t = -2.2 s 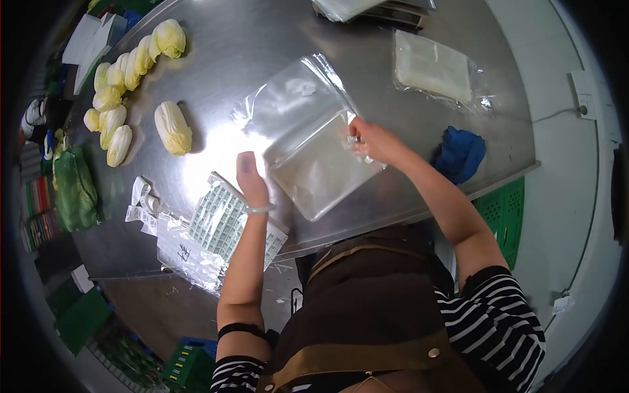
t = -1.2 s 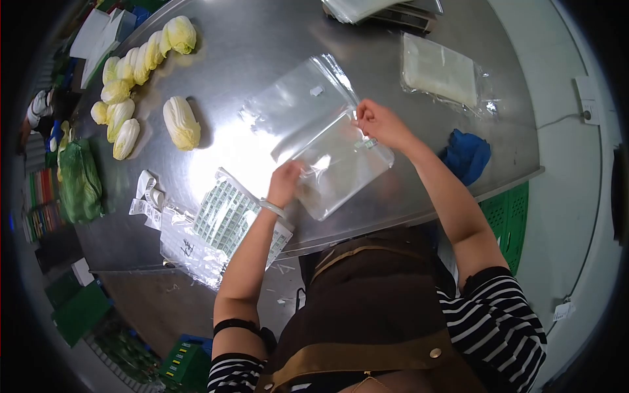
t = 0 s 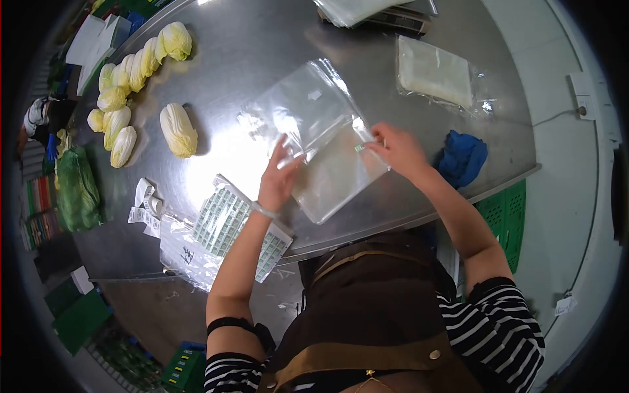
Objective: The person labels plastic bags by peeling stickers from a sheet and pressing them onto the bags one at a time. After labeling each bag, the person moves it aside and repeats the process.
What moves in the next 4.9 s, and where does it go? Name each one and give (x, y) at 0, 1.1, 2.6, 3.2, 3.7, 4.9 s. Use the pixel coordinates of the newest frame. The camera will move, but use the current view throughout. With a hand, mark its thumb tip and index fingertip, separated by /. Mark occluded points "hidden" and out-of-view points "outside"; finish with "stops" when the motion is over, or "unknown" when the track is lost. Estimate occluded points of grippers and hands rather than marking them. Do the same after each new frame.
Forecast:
sheet of green stickers: (234, 226) (234, 226) (310, 231) (315, 246) (315, 247) (243, 230)
left hand: (295, 172)/(304, 157) (231, 143)/(225, 131) (236, 224)/(236, 228) (256, 224)/(254, 222) (267, 218)/(262, 213) (305, 183)/(306, 182)
right hand: (368, 144)/(377, 132) (336, 199)/(340, 190) (333, 209)/(343, 202) (348, 222)/(356, 216) (306, 214)/(310, 198) (370, 133)/(375, 134)

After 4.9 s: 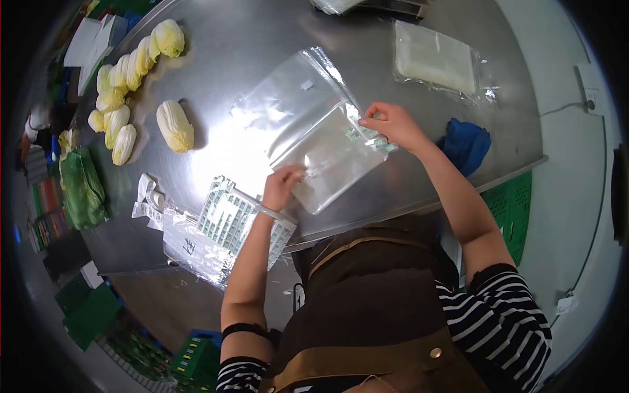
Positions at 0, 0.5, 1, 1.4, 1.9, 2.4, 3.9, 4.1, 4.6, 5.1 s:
bunch of clear plastic bags: (330, 157) (329, 160) (328, 161) (328, 161) (330, 161) (329, 161) (327, 161) (327, 160) (330, 160) (348, 152)
left hand: (299, 174)/(301, 173) (309, 181)/(306, 177) (311, 189)/(310, 179) (240, 159)/(244, 157) (278, 163)/(281, 165) (298, 181)/(298, 182) (234, 161)/(239, 159) (316, 191)/(313, 180) (250, 163)/(253, 162) (208, 176)/(199, 176)
right hand: (362, 123)/(367, 124) (350, 133)/(354, 130) (351, 136)/(354, 128) (352, 139)/(357, 125) (350, 119)/(351, 113) (363, 113)/(368, 107) (340, 129)/(345, 124) (339, 130)/(340, 124) (364, 124)/(373, 107) (363, 154)/(360, 133)

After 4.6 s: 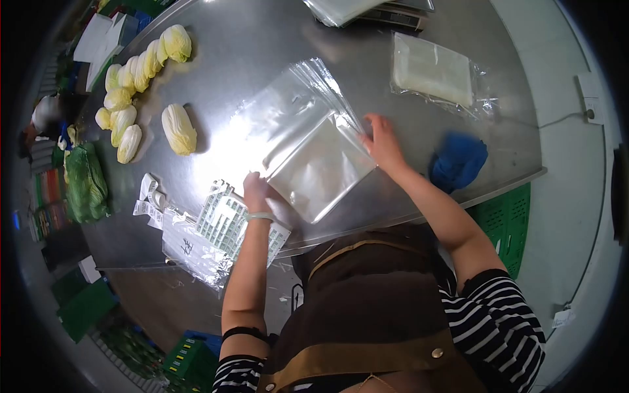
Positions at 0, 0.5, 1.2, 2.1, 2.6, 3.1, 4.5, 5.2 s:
sheet of green stickers: (235, 223) (244, 225) (280, 220) (248, 220) (248, 220) (248, 220) (248, 220) (292, 225)
bunch of clear plastic bags: (321, 168) (336, 161) stops
left hand: (249, 169)/(252, 168) (209, 180)/(200, 179) (251, 183)/(253, 179) (322, 194)/(317, 185) (283, 157)/(283, 157) (248, 156)/(259, 158) (261, 148)/(268, 150) (287, 202)/(276, 199)
right hand: (360, 135)/(368, 119) (357, 164)/(354, 143) (272, 185)/(277, 170) (366, 142)/(373, 134) (362, 145)/(364, 136) (365, 140)/(369, 130) (384, 128)/(393, 123) (308, 201)/(311, 181)

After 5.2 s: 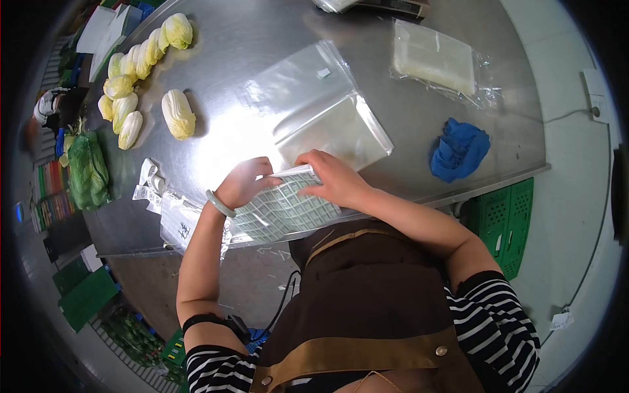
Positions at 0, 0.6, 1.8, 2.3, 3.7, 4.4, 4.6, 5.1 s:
sheet of green stickers: (283, 206) (308, 203) (289, 218) (248, 213) (238, 202) stops
left hand: (279, 183)/(269, 180) (294, 188)/(289, 187) (280, 190)/(277, 181) (244, 189)/(242, 180) (261, 133)/(262, 135) (305, 158)/(301, 151) (312, 167)/(307, 161) (316, 170)/(312, 163)
right hand: (300, 182)/(304, 162) (322, 170)/(331, 167) (313, 179)/(315, 169) (363, 127)/(367, 127) (357, 127)/(358, 118) (351, 129)/(348, 117) (359, 120)/(362, 107) (342, 124)/(345, 113)

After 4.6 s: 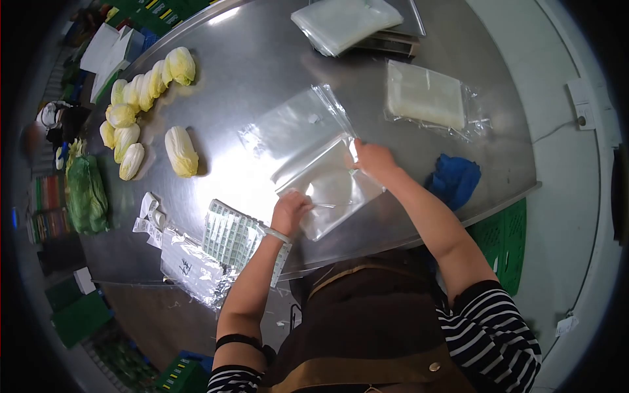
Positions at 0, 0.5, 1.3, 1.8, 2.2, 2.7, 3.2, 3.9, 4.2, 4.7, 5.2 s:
sheet of green stickers: (241, 240) (241, 240) (241, 240) (241, 240) (241, 240) (258, 244) (295, 235) (285, 234) (273, 235) (288, 241) (287, 247)
blue cloth: (454, 181) (454, 181) (442, 186) (427, 191) (439, 184) (444, 178) stops
bunch of clear plastic bags: (328, 187) (326, 185) (303, 188) stops
left hand: (313, 209)/(308, 203) (317, 212)/(313, 205) (381, 208)/(377, 199) (426, 224)/(417, 219) (265, 187)/(261, 179) (233, 227)/(229, 219) (247, 221)/(243, 211) (247, 213)/(243, 204) (264, 223)/(259, 214) (253, 216)/(250, 206) (256, 214)/(254, 207)
right hand: (357, 162)/(359, 150) (340, 167)/(343, 156) (451, 195)/(460, 184) (446, 208)/(444, 197) (474, 192)/(472, 171) (306, 242)/(297, 215) (308, 216)/(325, 214) (312, 219)/(322, 209) (284, 225)/(283, 208) (284, 210)/(285, 188) (289, 217)/(287, 212)

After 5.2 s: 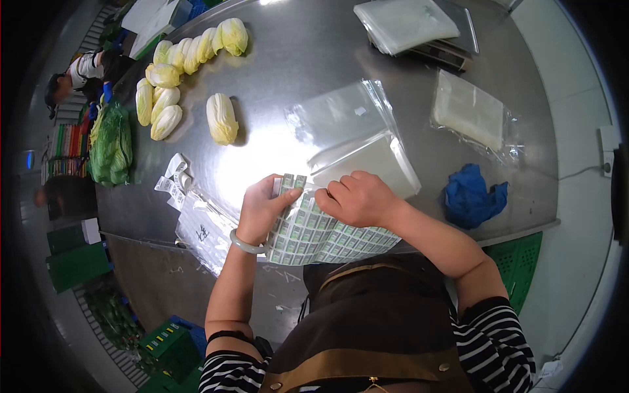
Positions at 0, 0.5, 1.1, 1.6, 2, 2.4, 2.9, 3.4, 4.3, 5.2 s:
sheet of green stickers: (322, 228) (279, 214) (279, 204) (279, 204) (279, 204) (279, 204) (279, 204) (279, 204) (283, 222) (284, 216)
bunch of clear plastic bags: (366, 163) (366, 163) (367, 175) (368, 176) (366, 176) (368, 175) (367, 176) (363, 179) stops
left hand: (298, 190)/(296, 183) (258, 176)/(254, 163) (342, 192)/(339, 188) (346, 199)/(343, 192) (347, 205)/(344, 194) (312, 164)/(314, 170) (345, 195)/(343, 193) (348, 202)/(347, 197) (293, 204)/(295, 199) (338, 192)/(337, 191)
right hand: (332, 199)/(330, 193) (389, 176)/(392, 179) (402, 157)/(405, 161) (395, 160)/(404, 155) (389, 163)/(391, 155) (397, 155)/(399, 149) (394, 150)/(398, 148) (387, 159)/(391, 151) (308, 208)/(310, 205) (394, 155)/(401, 156)

